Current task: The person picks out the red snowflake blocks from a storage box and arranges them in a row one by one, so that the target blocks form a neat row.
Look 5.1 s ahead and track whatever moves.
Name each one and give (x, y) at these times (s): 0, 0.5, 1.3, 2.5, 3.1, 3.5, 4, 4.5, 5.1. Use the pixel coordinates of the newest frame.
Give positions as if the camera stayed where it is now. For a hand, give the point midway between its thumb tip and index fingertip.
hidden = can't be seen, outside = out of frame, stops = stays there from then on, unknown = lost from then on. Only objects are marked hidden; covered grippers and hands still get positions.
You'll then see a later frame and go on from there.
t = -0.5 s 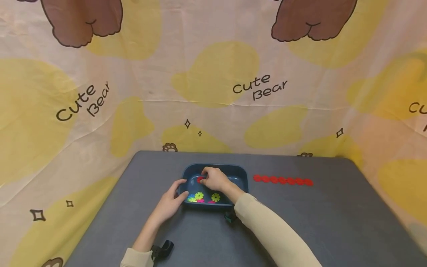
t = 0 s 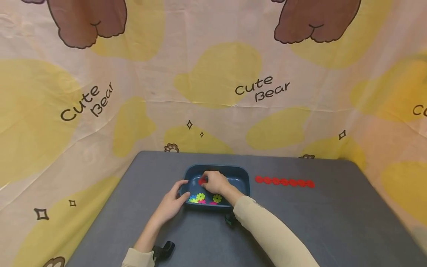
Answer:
red snowflake block: (202, 182) (201, 186) (205, 184) (234, 183) (259, 182) (277, 180) (295, 180) (311, 178) (320, 181)
right hand: (199, 183) (199, 186) (203, 185) (231, 184) (257, 184) (275, 181) (293, 180) (309, 178) (318, 183)

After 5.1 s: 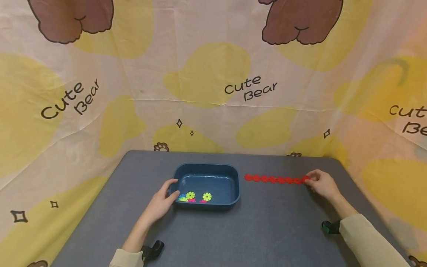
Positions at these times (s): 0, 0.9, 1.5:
right hand: (305, 180) (304, 182) (290, 182)

